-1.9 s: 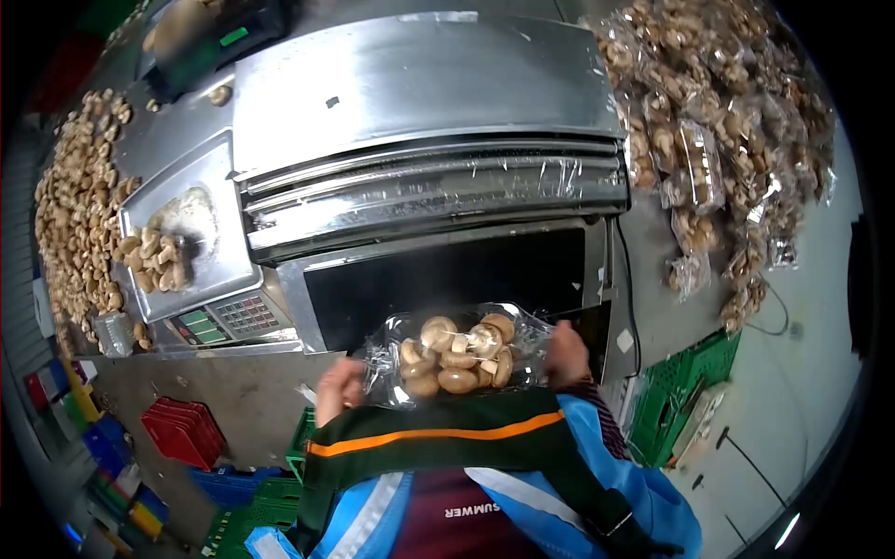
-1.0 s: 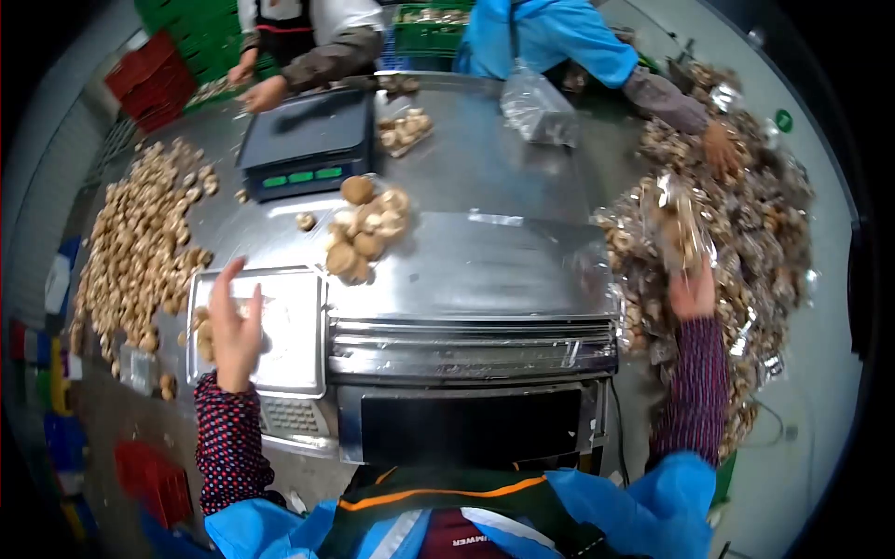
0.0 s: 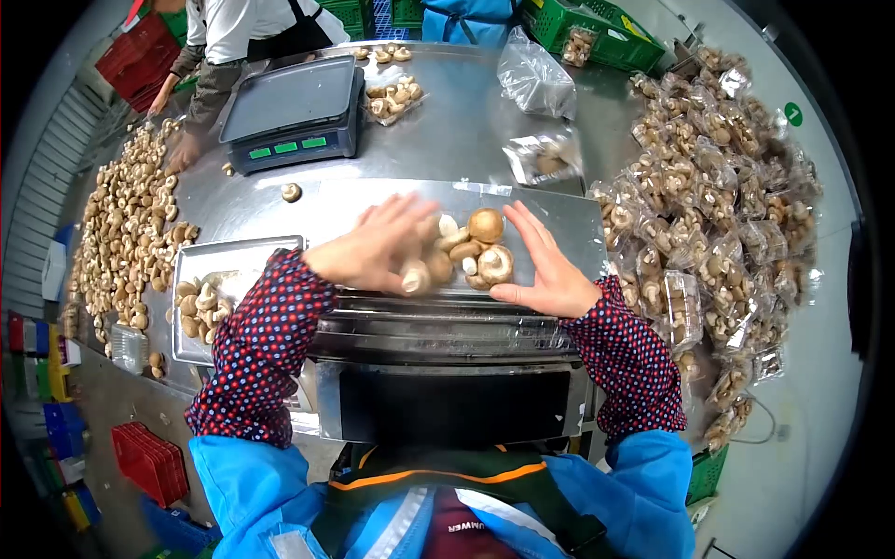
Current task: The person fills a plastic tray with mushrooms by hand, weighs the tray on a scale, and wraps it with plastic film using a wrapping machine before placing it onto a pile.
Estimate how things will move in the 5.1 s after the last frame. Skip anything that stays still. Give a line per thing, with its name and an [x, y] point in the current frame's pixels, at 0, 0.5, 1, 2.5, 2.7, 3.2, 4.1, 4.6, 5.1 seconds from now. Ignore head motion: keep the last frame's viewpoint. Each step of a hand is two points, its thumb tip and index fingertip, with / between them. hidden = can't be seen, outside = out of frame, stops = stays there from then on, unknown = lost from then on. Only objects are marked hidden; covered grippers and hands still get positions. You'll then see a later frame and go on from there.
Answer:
clear plastic tray of mushrooms: [456, 253] [486, 251] [483, 252] [465, 270] [475, 364] [450, 411] [362, 409] [420, 458] [580, 258]
clear plastic tray of mushrooms: hidden hidden hidden [274, 87] [274, 87] [274, 87] [274, 87] [274, 87] [351, 177]
clear plastic wrapping film: [454, 333] [454, 333] [457, 334] [476, 314] [475, 348] [455, 331] stops
left hand: [408, 281]/[439, 203] [454, 288]/[453, 217] [369, 336]/[346, 326] [407, 232]/[421, 234] [399, 351]/[415, 330] [373, 387]/[385, 393] [271, 414]/[284, 420] [382, 452]/[395, 451] [356, 246]/[324, 197]
right hand: [495, 290]/[507, 208] [492, 289]/[515, 216] [566, 328]/[583, 330] [509, 243]/[501, 236] [538, 353]/[523, 324] [519, 419]/[509, 423] [455, 403]/[450, 416] [457, 457]/[456, 450] [636, 273]/[605, 264]

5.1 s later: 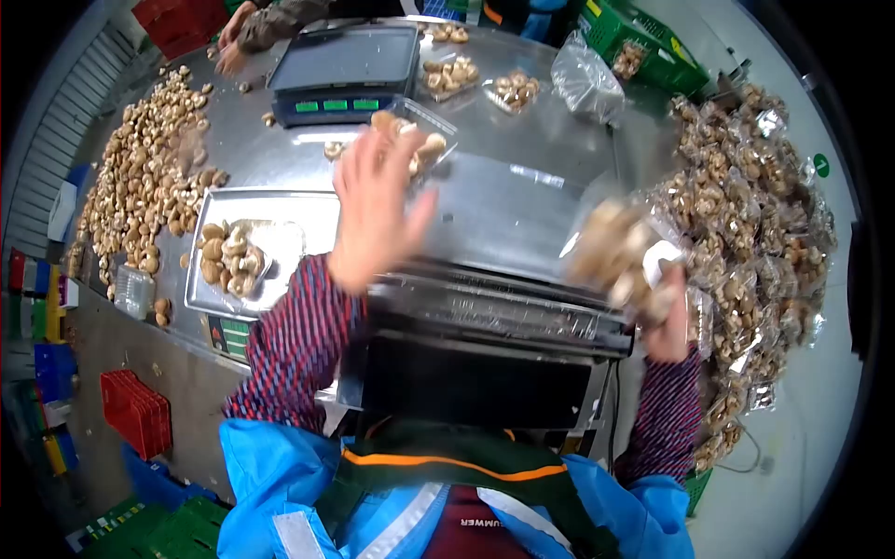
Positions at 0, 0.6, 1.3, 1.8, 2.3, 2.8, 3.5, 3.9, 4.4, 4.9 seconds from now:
clear plastic tray of mushrooms: [408, 143] [539, 238] [527, 233] [515, 218] [503, 360] [473, 384] [494, 412] hidden hidden hidden
clear plastic tray of mushrooms: [232, 257] [232, 257] [232, 257] [232, 257] [232, 257] [232, 257] [232, 257] [241, 259] [250, 166] [520, 229]
clear plastic wrapping film: [496, 307] [496, 307] [498, 344] [499, 254] [494, 321] [486, 305] stops
left hand: [432, 204]/[410, 149] [542, 259]/[568, 203] [388, 352]/[377, 371] [490, 160]/[497, 168] [475, 322]/[481, 305] [387, 346]/[399, 357] [442, 401]/[456, 388] [192, 255]/[195, 247] [190, 197]/[195, 188] [483, 250]/[472, 235]
right hand: [675, 278]/[647, 265] [565, 279]/[585, 235] [620, 388]/[626, 405] [565, 185]/[550, 178] [578, 331]/[555, 314] [579, 400]/[575, 408] [544, 399]/[531, 387] [640, 232]/[623, 222] [442, 186]/[438, 150] [531, 256]/[543, 189]

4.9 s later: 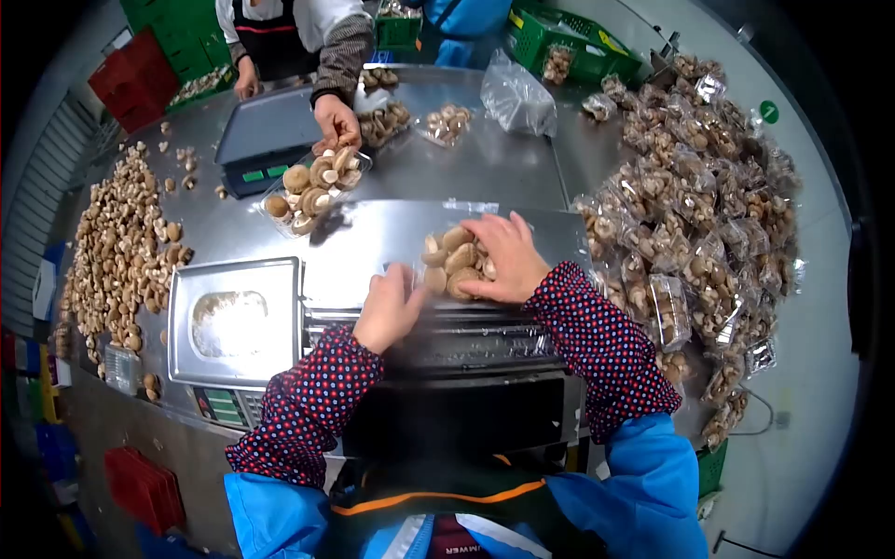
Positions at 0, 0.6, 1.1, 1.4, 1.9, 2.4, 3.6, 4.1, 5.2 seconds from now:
clear plastic tray of mushrooms: [459, 263] [477, 257] [477, 257] [477, 271] [472, 413] [459, 467] [406, 442] [596, 169] hidden
clear plastic tray of mushrooms: [316, 189] [316, 189] [316, 189] [316, 189] [316, 189] [316, 189] [316, 189] [349, 208] [474, 268]
clear plastic wrapping film: [461, 344] [458, 351] [475, 255] [474, 296] [454, 349] stops
left hand: [422, 292]/[410, 279] [370, 372]/[367, 383] [438, 183]/[447, 188] [448, 221]/[451, 232] [397, 410]/[406, 418] [357, 454]/[371, 467] [324, 398]/[339, 396] [358, 215]/[320, 175] [416, 284]/[430, 227]
right hand: [468, 288]/[468, 221] [569, 370]/[578, 380] [538, 187]/[532, 185] [522, 235]/[506, 240] [534, 399]/[519, 390] [550, 448]/[547, 463] [478, 395]/[439, 363] [639, 192]/[610, 188] [532, 295]/[543, 246]

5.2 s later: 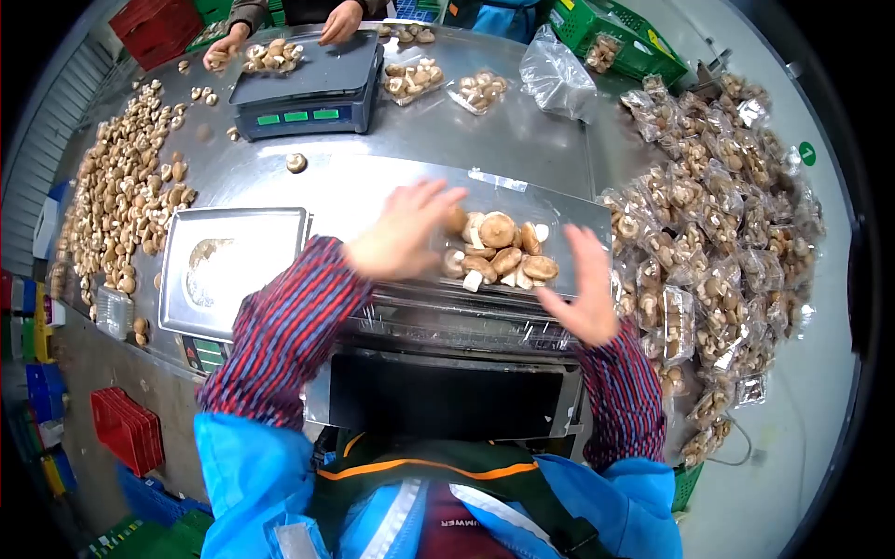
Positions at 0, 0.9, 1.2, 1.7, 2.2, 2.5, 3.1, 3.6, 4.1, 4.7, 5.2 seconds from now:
clear plastic tray of mushrooms: [496, 249] [544, 244] [532, 270] [539, 377] [483, 409] [473, 405] [416, 452] [721, 272] hidden hidden hidden
clear plastic tray of mushrooms: [273, 57] [273, 57] [273, 57] [273, 57] [273, 57] [273, 57] [273, 57] [367, 157] [498, 259] [485, 237] [485, 237]
clear plastic wrapping film: [468, 327] [504, 256] [454, 271] [449, 310] [465, 330] [465, 330] [465, 330] [465, 330] [465, 330] [463, 333] [490, 247]
left hand: [432, 257]/[457, 198] [467, 131]/[479, 138] [448, 180]/[452, 191] [484, 307]/[480, 314] [369, 361]/[373, 374] [367, 370]/[375, 383] [411, 454]/[410, 453] [398, 207]/[371, 151] [493, 290]/[526, 229] [367, 339]/[358, 355] [460, 144]/[467, 155]
right hand: [552, 288]/[573, 239] [598, 170]/[586, 164] [518, 211]/[512, 211] [523, 279]/[503, 273] [539, 410]/[524, 412] [547, 414]/[533, 424] [470, 458]/[470, 457] [722, 328]/[701, 302] [526, 284]/[552, 231] [569, 364]/[574, 375] [575, 167]/[566, 167]

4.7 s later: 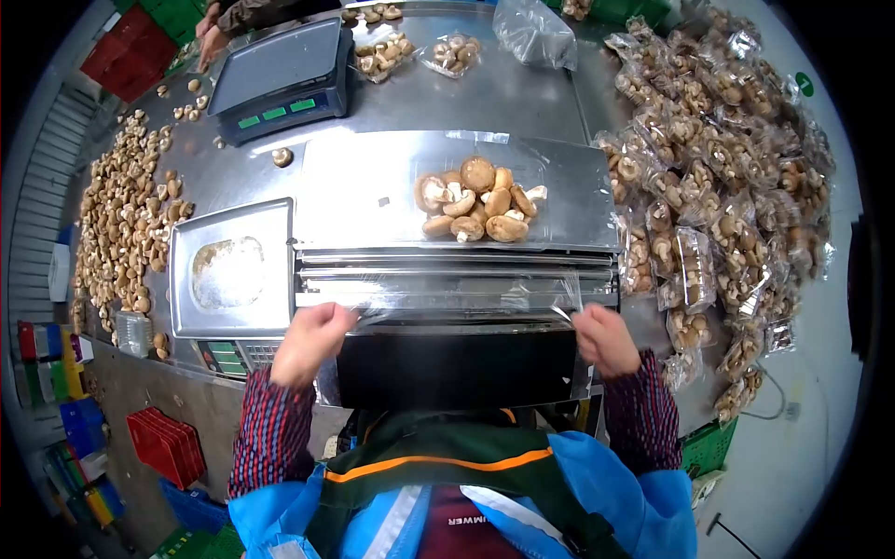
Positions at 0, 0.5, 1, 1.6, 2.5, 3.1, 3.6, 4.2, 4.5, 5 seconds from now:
clear plastic tray of mushrooms: [452, 55] [452, 55] [452, 55] [452, 55] [452, 55] [452, 55] [455, 56] [678, 44] hidden hidden
clear plastic tray of mushrooms: [475, 201] [475, 201] [476, 255] [441, 359] [531, 373] hidden hidden hidden hidden hidden
clear plastic tray of mushrooms: [383, 56] [383, 56] [383, 56] [383, 56] [383, 56] [383, 56] [383, 56] [383, 56] [383, 62] [466, 59]
clear plastic wrapping film: [461, 298] [478, 206] [473, 285] stops
left hand: [355, 314]/[349, 332] [423, 105]/[435, 114] [412, 189]/[434, 203] [392, 336]/[392, 342] [500, 380]/[507, 358] [414, 156]/[414, 146] [303, 194]/[303, 183] [371, 75]/[368, 76] [367, 68]/[365, 74] [418, 58]/[417, 56]
right hand: [576, 319]/[583, 330] [549, 107]/[540, 108] [549, 202]/[520, 209] [557, 380]/[545, 382] [618, 384]/[594, 384] [605, 128]/[593, 128] [458, 67]/[459, 75] [687, 51]/[693, 57] [479, 83]/[479, 74] [506, 45]/[520, 28]

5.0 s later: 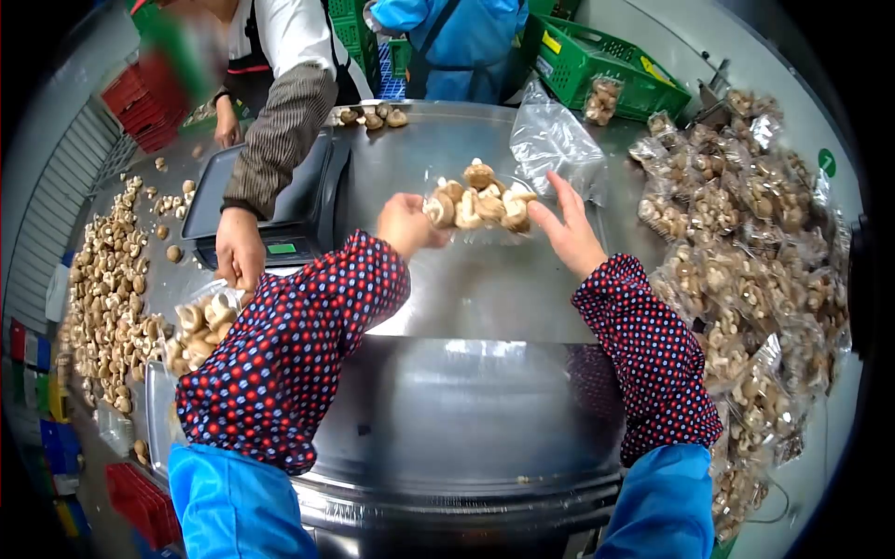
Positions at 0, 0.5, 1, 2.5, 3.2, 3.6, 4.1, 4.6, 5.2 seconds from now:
clear plastic tray of mushrooms: [478, 203] [427, 432] [439, 440] [470, 414] [460, 553] outside outside [786, 400] hidden
clear plastic tray of mushrooms: [204, 328] [204, 328] [204, 328] [204, 328] [204, 328] [204, 328] [204, 328] [219, 373] [191, 337]
clear plastic wrapping film: [461, 500] [461, 500] [461, 500] [459, 444] [445, 482] stops
left hand: [418, 210]/[418, 203] [372, 472]/[362, 435] [379, 500]/[368, 467] [397, 401]/[410, 392] outside outside outside [174, 403]/[173, 395] [142, 378]/[151, 387]
right hand: [533, 210]/[552, 175] [454, 486]/[449, 456] [461, 495]/[460, 461] [475, 399]/[464, 415] outside outside outside [805, 473]/[795, 444] [591, 515]/[583, 487]

